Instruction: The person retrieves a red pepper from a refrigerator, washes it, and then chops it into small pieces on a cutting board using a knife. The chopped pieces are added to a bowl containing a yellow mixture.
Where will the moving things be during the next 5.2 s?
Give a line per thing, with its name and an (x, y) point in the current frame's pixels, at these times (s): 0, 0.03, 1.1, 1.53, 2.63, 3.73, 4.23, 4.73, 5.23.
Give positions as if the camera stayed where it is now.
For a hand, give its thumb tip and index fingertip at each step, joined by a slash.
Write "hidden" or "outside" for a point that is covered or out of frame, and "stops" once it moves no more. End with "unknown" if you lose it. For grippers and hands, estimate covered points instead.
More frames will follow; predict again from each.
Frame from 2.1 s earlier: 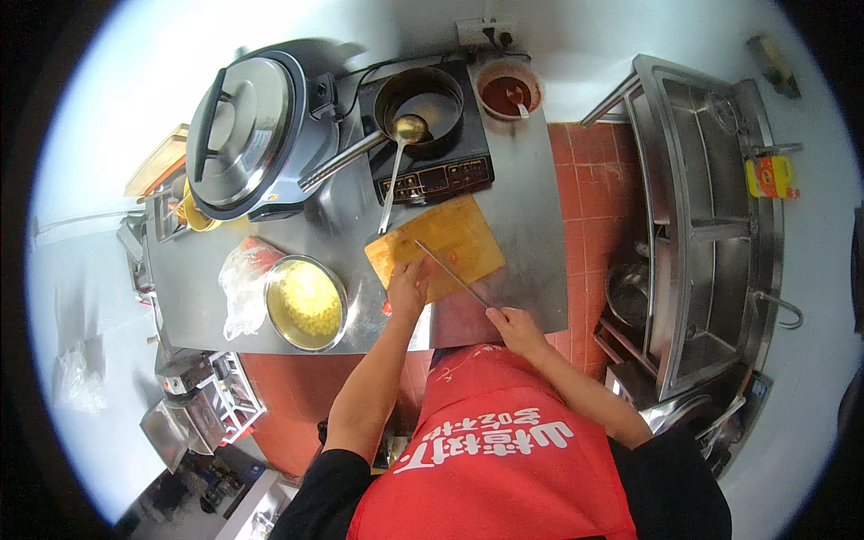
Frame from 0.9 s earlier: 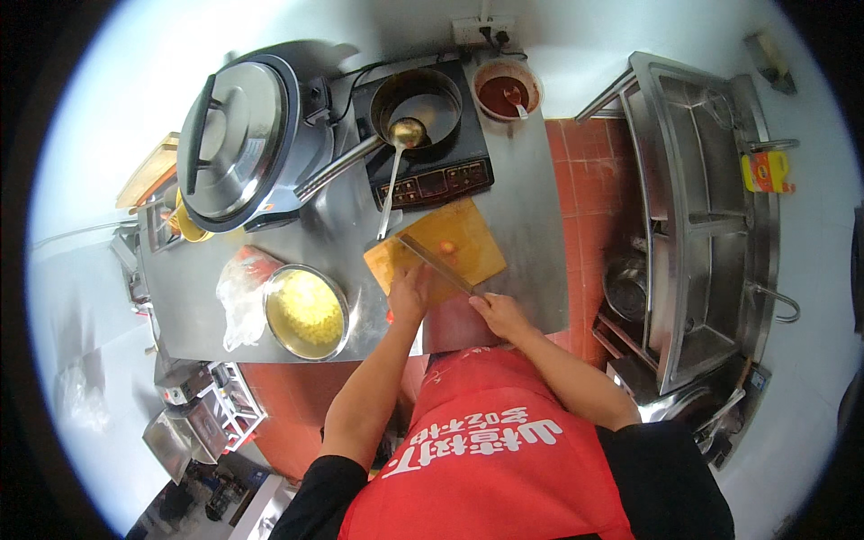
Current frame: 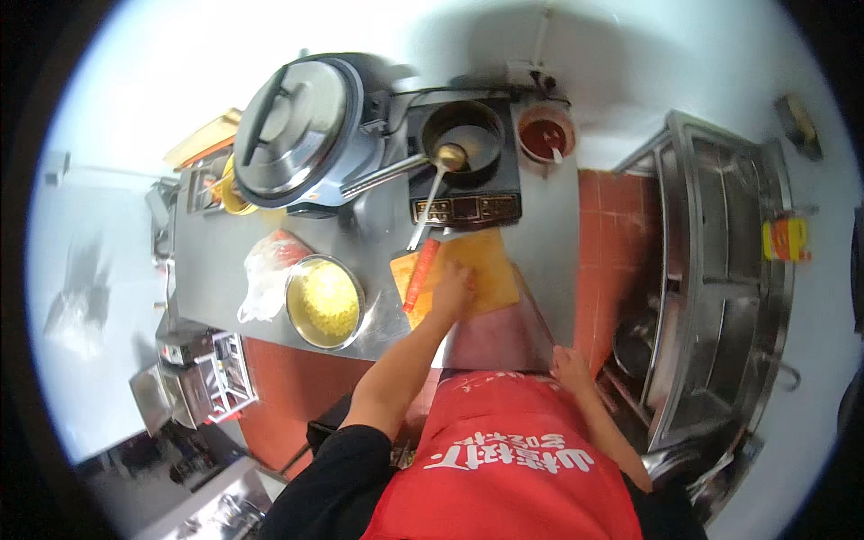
cleaver: (531, 308) (532, 306) (493, 283) (497, 309) (473, 338) (526, 296) (500, 317) (466, 322) (450, 303)
carrot: (420, 275) (420, 275) (420, 275) (420, 275) (420, 275) (420, 275) (428, 299) (436, 306) (434, 303)
wooden cutting board: (455, 275) (455, 275) (455, 275) (455, 275) (455, 275) (457, 279) (450, 304) stops
left hand: (471, 286)/(468, 266) (473, 288)/(470, 270) (330, 471)/(339, 471) (374, 416)/(377, 414) (326, 236)/(328, 240) (452, 339)/(458, 312) (436, 322)/(427, 306) stops
right hand: (556, 350)/(556, 368) (557, 349)/(557, 366) (540, 315)/(549, 338) (528, 344)/(539, 365) (486, 389)/(481, 408) (545, 334)/(555, 344) (527, 357)/(537, 364) (500, 359)/(513, 375) (481, 332)/(494, 344)

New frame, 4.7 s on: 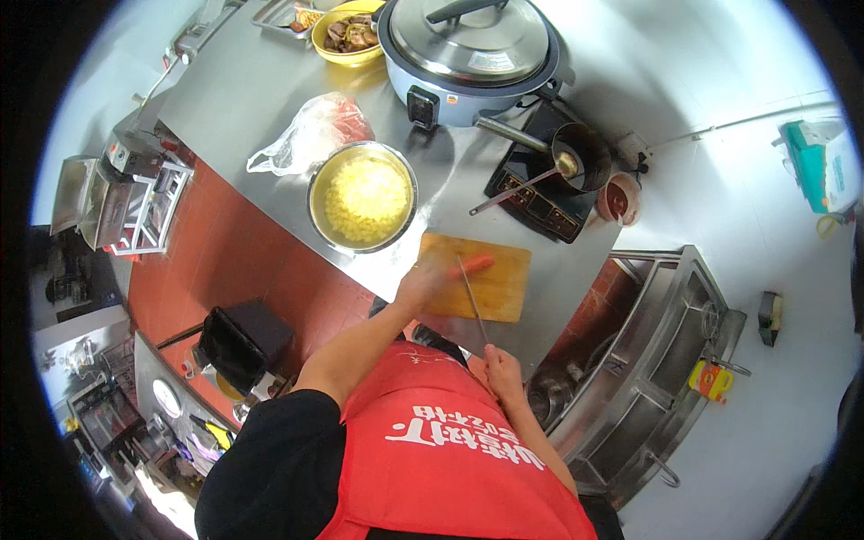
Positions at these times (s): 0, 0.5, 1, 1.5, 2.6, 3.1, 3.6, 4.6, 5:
cleaver: (471, 297) (461, 272) (464, 282) (468, 288) (454, 273) (460, 266) (462, 297) (463, 278) (465, 279)
left hand: (437, 284)/(443, 269) (441, 285)/(444, 267) (449, 281)/(440, 281) (452, 275)/(444, 280) (449, 281)/(446, 280) (455, 265)/(444, 275) (449, 270)/(438, 282) stops
right hand: (488, 346)/(486, 366) (478, 314)/(478, 330) (481, 323)/(479, 346) (487, 332)/(485, 352) (470, 319)/(472, 335) (475, 306)/(474, 326) (482, 323)/(487, 340) (493, 312)/(500, 333) (496, 314)/(504, 337)

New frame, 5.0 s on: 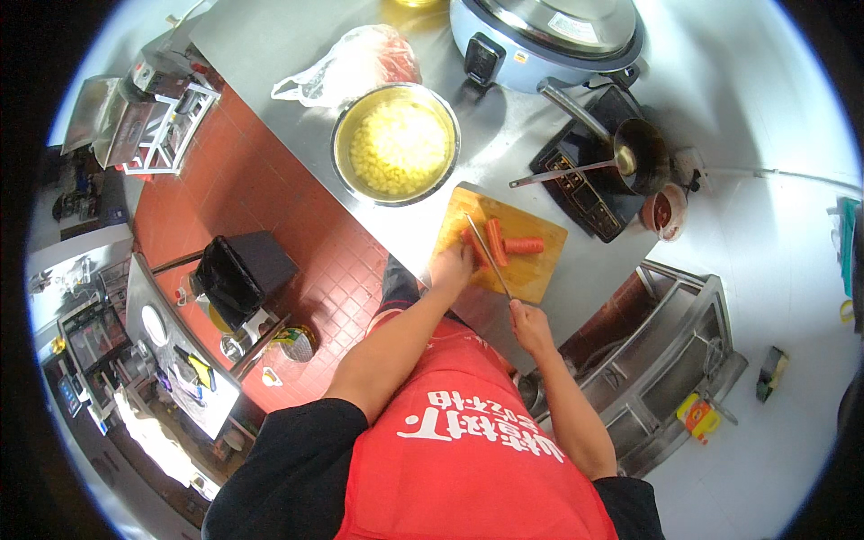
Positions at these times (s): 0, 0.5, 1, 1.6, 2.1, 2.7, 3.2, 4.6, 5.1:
cleaver: (489, 255) (487, 258) (483, 262) (475, 267) (472, 254) (473, 253) (479, 251) (493, 262) (484, 249)
carrot: (475, 247) (473, 248) (471, 248) hidden hidden (474, 251) (475, 245) (460, 237) (450, 251)
left hand: (469, 247)/(462, 254) (457, 239)/(452, 258) (456, 244)/(453, 252) (459, 248)/(461, 255) (464, 244)/(465, 246) (470, 247)/(469, 248) (479, 248)/(473, 247) (438, 239)/(439, 229) (431, 242)/(440, 237)
right hand: (513, 301)/(516, 326) (511, 304)/(515, 328) (508, 307)/(512, 330) (502, 309)/(506, 329) (496, 298)/(499, 314) (498, 298)/(505, 317) (504, 297)/(509, 323) (502, 313)/(495, 335) (496, 296)/(490, 324)

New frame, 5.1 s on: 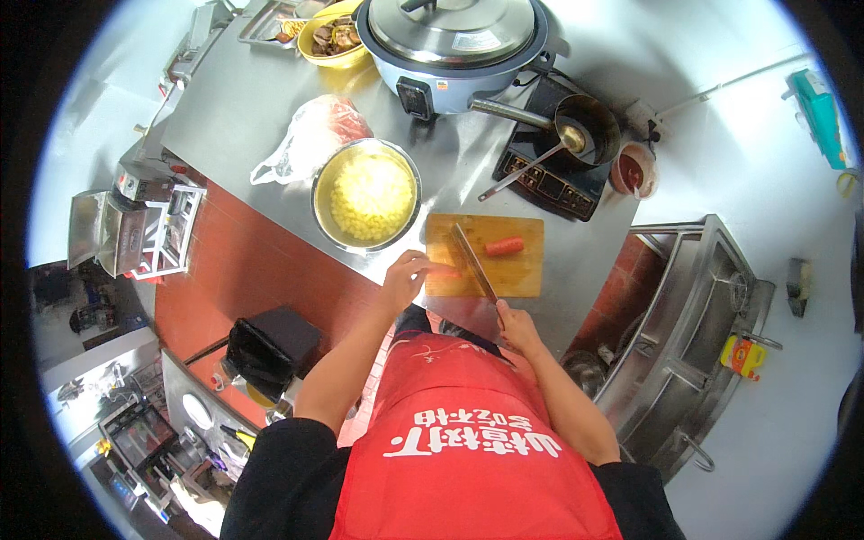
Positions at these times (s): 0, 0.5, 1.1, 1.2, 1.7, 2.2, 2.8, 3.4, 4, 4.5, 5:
cleaver: (475, 263) (468, 276) (464, 278) (461, 276) (463, 280) (467, 268) (466, 263) (462, 270) (479, 261) (483, 269) (511, 287)
carrot: (444, 274) (460, 271) hidden hidden hidden (463, 277) (463, 275) (463, 271) (463, 267) (464, 263) (482, 255)
left hand: (425, 271)/(431, 265) (445, 269)/(449, 260) (455, 271)/(454, 265) (457, 272)/(456, 266) (457, 270)/(456, 261) (459, 271)/(456, 263) (457, 270)/(455, 266) (460, 273)/(453, 267) (444, 259)/(441, 261) (462, 267)/(456, 273) (477, 242)/(471, 233)
right hand: (499, 303)/(502, 330) (497, 312)/(502, 332) (492, 314)/(501, 333) (490, 312)/(499, 329) (495, 312)/(505, 331) (495, 302)/(503, 326) (494, 299)/(498, 326) (491, 304)/(501, 331) (505, 301)/(508, 328) (507, 306)/(513, 331) (519, 319)/(519, 335)

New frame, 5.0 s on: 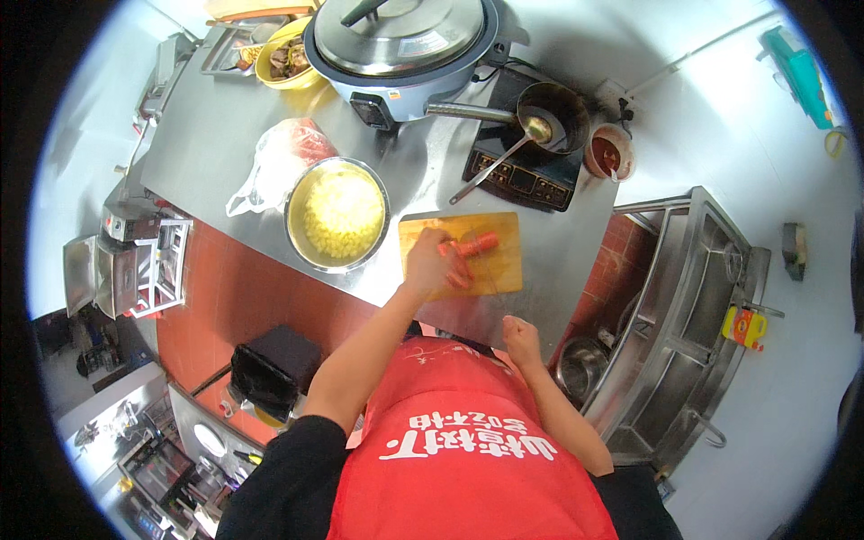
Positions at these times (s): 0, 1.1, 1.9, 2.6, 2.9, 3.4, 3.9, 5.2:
cleaver: (494, 286) (452, 274) (450, 285) (442, 273) (445, 265) (447, 265) (444, 276) (444, 262)
carrot half: (478, 244) (439, 274) (439, 271) (437, 270) (442, 270) hidden hidden hidden
left hand: (453, 246)/(447, 238) (434, 271)/(423, 274) (433, 276)/(431, 267) (435, 265)/(430, 273) (441, 259)/(431, 275) (441, 256)/(431, 270) (436, 264)/(429, 271) (437, 267)/(433, 260)
right hand: (505, 318)/(508, 334) (482, 313)/(486, 337) (478, 322)/(485, 342) (462, 305)/(465, 327) (475, 303)/(482, 323) (474, 303)/(480, 325) (475, 313)/(486, 332) (472, 299)/(481, 323)

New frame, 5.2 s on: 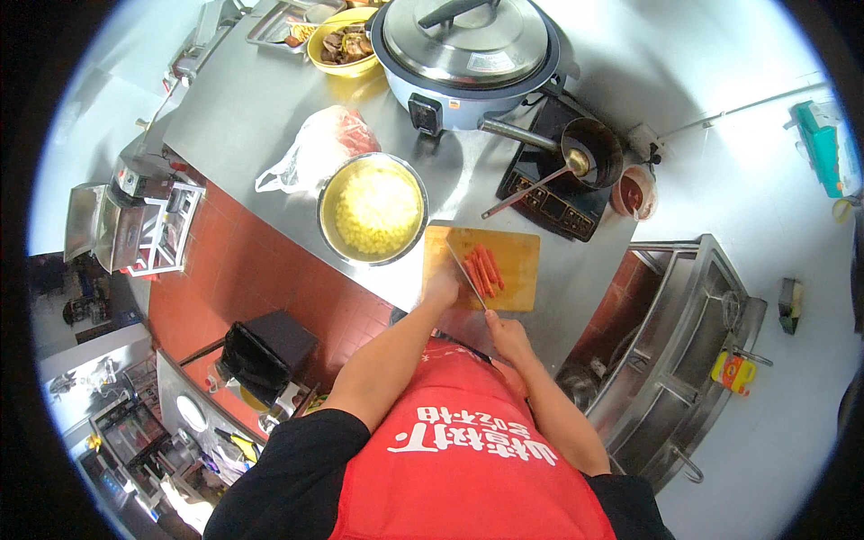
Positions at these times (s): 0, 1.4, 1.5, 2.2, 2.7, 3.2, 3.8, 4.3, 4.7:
cleaver: (466, 274) (458, 280) (452, 282) (489, 277) (440, 293) (462, 285) (453, 293) stops
left hand: (456, 277)/(452, 270) (447, 275)/(447, 280) (447, 275)/(445, 278) (478, 271)/(461, 274) (421, 279)/(413, 286) (449, 281)/(437, 290) (450, 277)/(443, 279) stops
right hand: (488, 314)/(492, 337) (477, 320)/(481, 344) (474, 319)/(477, 343) (502, 320)/(499, 347) (470, 328)/(473, 347) (483, 327)/(484, 351) (473, 333)/(475, 354) (471, 326)/(471, 345) (470, 330)/(473, 352)

